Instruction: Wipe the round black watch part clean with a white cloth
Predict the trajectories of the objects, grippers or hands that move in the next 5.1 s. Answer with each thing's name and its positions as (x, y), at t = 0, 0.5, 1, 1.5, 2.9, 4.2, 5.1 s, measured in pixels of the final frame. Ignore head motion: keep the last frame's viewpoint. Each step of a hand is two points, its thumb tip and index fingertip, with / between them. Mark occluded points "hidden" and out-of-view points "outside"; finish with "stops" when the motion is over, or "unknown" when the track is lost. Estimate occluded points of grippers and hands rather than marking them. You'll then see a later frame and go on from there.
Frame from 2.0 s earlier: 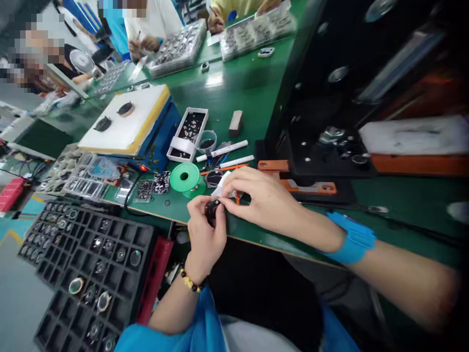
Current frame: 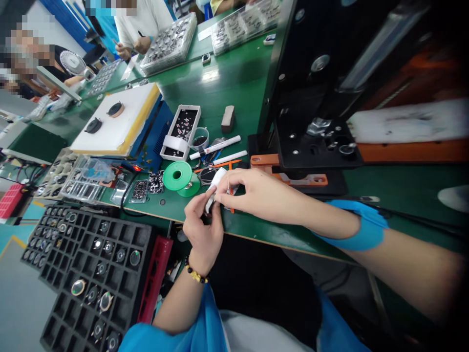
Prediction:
left hand: (217, 205)/(206, 196) (217, 205)/(206, 196) (217, 205)/(207, 196) (216, 204)/(202, 194) (213, 207)/(199, 193) (213, 206)/(198, 193) (211, 206)/(213, 205)
right hand: (218, 197)/(223, 204) (221, 195)/(223, 201) (218, 198)/(223, 205) (219, 187)/(222, 193) (216, 189)/(214, 193) (212, 188)/(214, 192) (210, 196)/(203, 182)

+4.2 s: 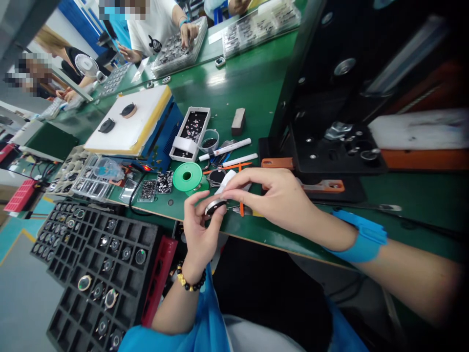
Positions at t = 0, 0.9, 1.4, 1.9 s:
left hand: (223, 208)/(207, 194) (221, 208)/(223, 208) (363, 197)/(342, 171) unknown
right hand: (223, 191)/(226, 194) (220, 199)/(213, 184) unknown

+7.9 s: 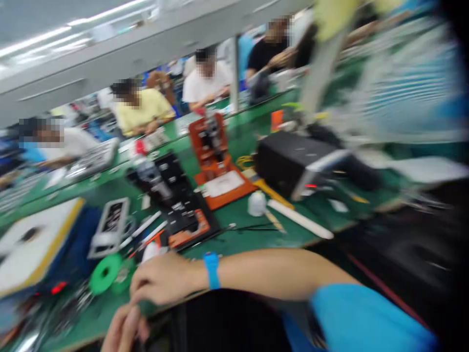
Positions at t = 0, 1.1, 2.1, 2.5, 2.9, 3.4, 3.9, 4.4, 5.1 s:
round black watch part: hidden (125, 336) (135, 302) stops
right hand: (129, 307)/(135, 305) (131, 291)/(149, 273) (123, 284)/(137, 274) (134, 287)/(135, 284) (135, 288)/(136, 288) (137, 291)/(138, 293) (134, 291)/(145, 285) (123, 296)/(143, 283) (136, 291)/(149, 282)

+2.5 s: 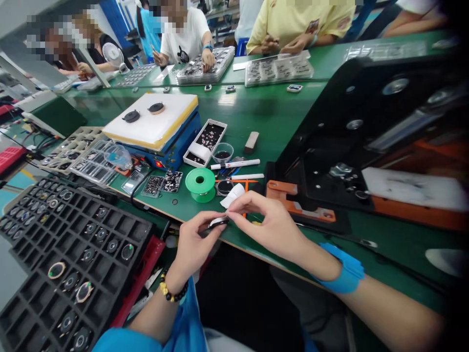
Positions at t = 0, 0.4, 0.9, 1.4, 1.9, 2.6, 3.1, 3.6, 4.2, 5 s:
right hand: (229, 214)/(230, 213) (228, 215)/(230, 216) (228, 219)/(228, 221) (225, 216)/(231, 217) (222, 215)/(233, 216) (225, 217)/(237, 219) (224, 215)/(242, 217) stops

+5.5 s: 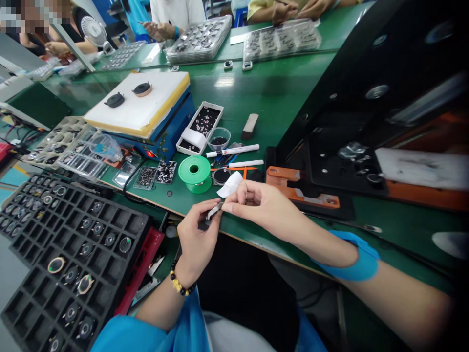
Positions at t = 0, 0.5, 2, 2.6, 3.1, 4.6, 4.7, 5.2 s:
left hand: (219, 212)/(218, 204) (219, 212)/(218, 205) (220, 214)/(220, 200) (221, 214)/(221, 202) (221, 214)/(219, 201) (214, 217)/(210, 214) (214, 217)/(210, 214) (213, 217)/(206, 214)
right hand: (221, 208)/(242, 205) (221, 207)/(241, 206) (225, 208)/(223, 207) (226, 208)/(223, 205) (228, 205)/(227, 206) (230, 197)/(221, 197) (230, 198)/(221, 197) (225, 201)/(219, 198)

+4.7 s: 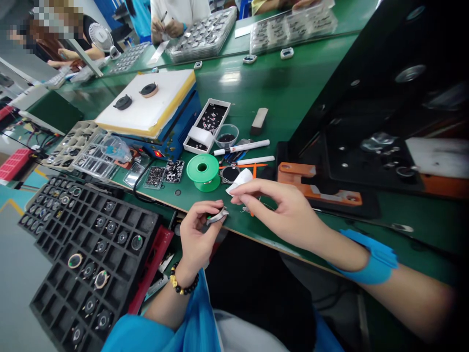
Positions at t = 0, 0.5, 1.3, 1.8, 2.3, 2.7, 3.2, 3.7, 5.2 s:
round black watch part: (215, 217) (214, 216) (209, 213) (198, 233) (236, 218) (231, 209) (233, 207) (203, 202) (222, 209)
left hand: (224, 216)/(219, 213) (223, 216)/(216, 214) (235, 208)/(223, 205) (224, 240)/(214, 236) (250, 219)/(250, 210) (248, 213)/(244, 206) (247, 213)/(249, 208) (232, 194)/(222, 201) (239, 205)/(243, 202)
right hand: (240, 196)/(231, 195) (235, 199)/(228, 197) (232, 201)/(228, 192) (240, 200)/(230, 199) (247, 180)/(242, 199) (240, 179)/(238, 196) (241, 182)/(231, 193) (235, 193)/(238, 211) (236, 199)/(238, 198)

